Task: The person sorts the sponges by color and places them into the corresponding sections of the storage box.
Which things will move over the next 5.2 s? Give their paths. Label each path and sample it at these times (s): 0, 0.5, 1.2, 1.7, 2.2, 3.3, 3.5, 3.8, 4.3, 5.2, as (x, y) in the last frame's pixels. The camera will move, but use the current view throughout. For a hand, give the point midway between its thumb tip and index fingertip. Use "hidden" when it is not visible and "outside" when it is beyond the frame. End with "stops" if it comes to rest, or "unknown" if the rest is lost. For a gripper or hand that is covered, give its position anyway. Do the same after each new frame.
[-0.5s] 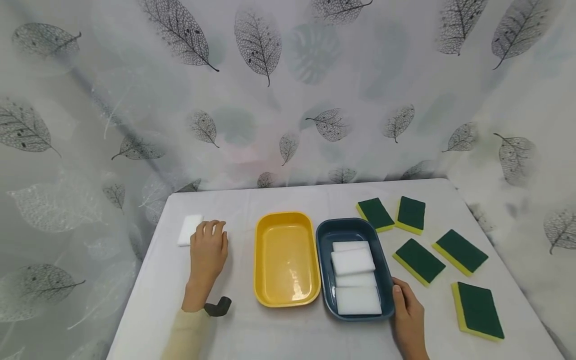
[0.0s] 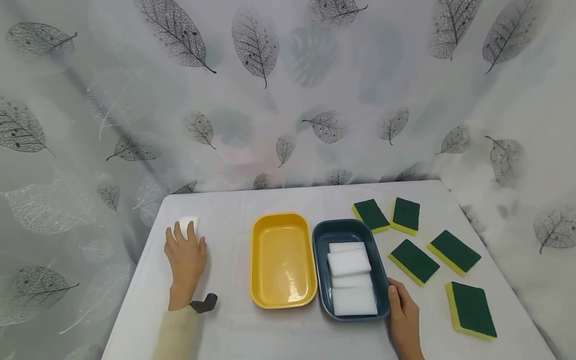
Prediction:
white sponge: (187, 225) (187, 225) (190, 229) (200, 232) (215, 233) (280, 237) (293, 245) (313, 256) (341, 278) (355, 288)
left hand: (198, 231) (190, 239) (190, 241) (196, 245) (209, 244) (270, 243) (283, 248) (303, 259) (331, 285) (348, 297)

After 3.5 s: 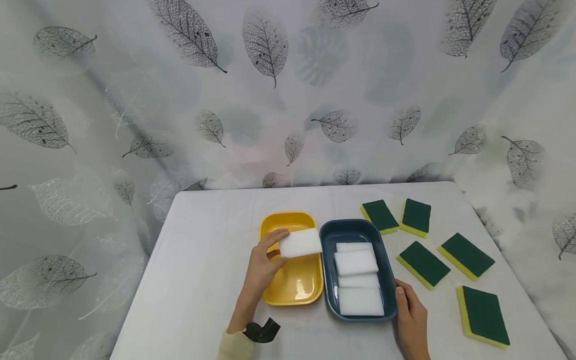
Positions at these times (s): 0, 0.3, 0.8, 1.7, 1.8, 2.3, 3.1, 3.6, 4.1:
white sponge: (300, 243) (319, 254) (346, 276) (360, 288) stops
left hand: (290, 246) (309, 258) (337, 284) (354, 297) (353, 296) (353, 296) (312, 272) (265, 269) (260, 270)
right hand: (398, 282) (398, 281) (398, 282) (398, 282) (398, 282) (398, 282) (400, 278) (430, 275) (425, 267)

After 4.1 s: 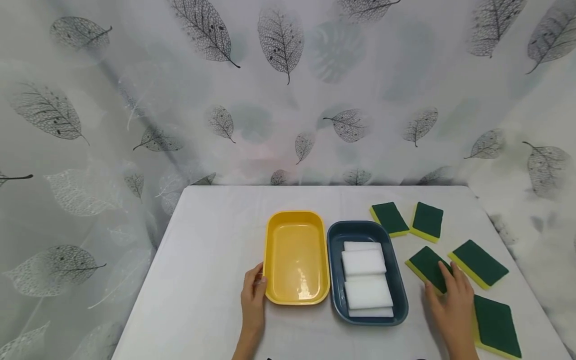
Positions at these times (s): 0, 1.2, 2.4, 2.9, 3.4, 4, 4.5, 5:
green and yellow sponge: (429, 268) (430, 260) (335, 270) (298, 283) (291, 281) stops
right hand: (436, 274) (440, 267) (342, 274) (304, 288) (297, 286) stops

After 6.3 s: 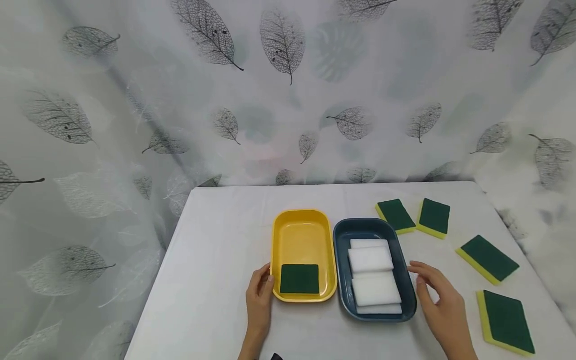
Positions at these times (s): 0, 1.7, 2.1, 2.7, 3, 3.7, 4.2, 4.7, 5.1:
green and yellow sponge: (506, 322) (498, 311) (479, 299) (400, 264) (372, 253) (320, 243) (303, 237) (299, 237) (296, 243)
right hand: (415, 272) (503, 313) (487, 296) (403, 261) (375, 254) (322, 245) (304, 239) (300, 236) (296, 243)

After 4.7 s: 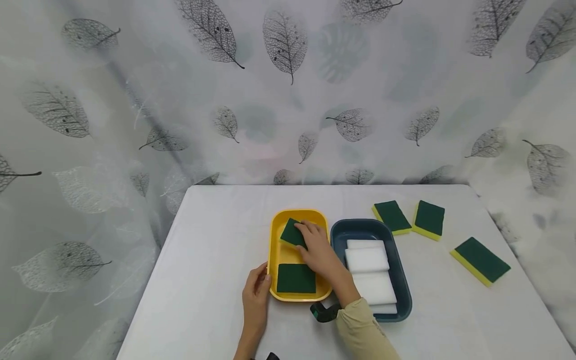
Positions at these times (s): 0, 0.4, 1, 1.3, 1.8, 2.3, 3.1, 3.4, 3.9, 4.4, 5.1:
green and yellow sponge: (297, 236) (293, 242) (293, 249) stops
green and yellow sponge: (392, 217) (392, 217) (392, 217) (392, 217) (392, 217) (392, 217) (392, 217) (392, 217) (387, 214) (387, 214) (369, 201)
right hand: (298, 236) (293, 243) (291, 248) (289, 252) (288, 255) (292, 250) (361, 217) (381, 213) (388, 217) (388, 217) (376, 199)

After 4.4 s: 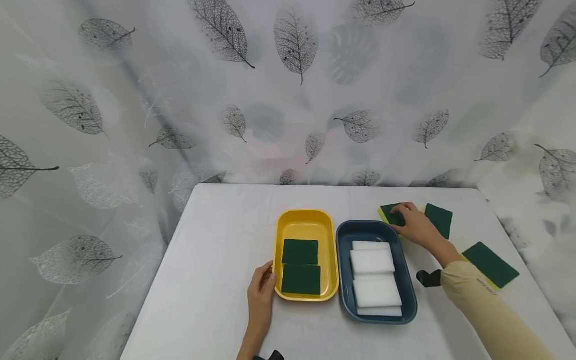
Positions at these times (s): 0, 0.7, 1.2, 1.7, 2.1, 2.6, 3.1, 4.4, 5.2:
green and yellow sponge: (395, 216) (377, 203) (365, 195) (348, 191) (326, 207) (307, 220) (305, 222) (304, 228) (303, 231)
right hand: (395, 220) (383, 201) (372, 194) (354, 193) (331, 208) (314, 223) (310, 225) (307, 231) (309, 235)

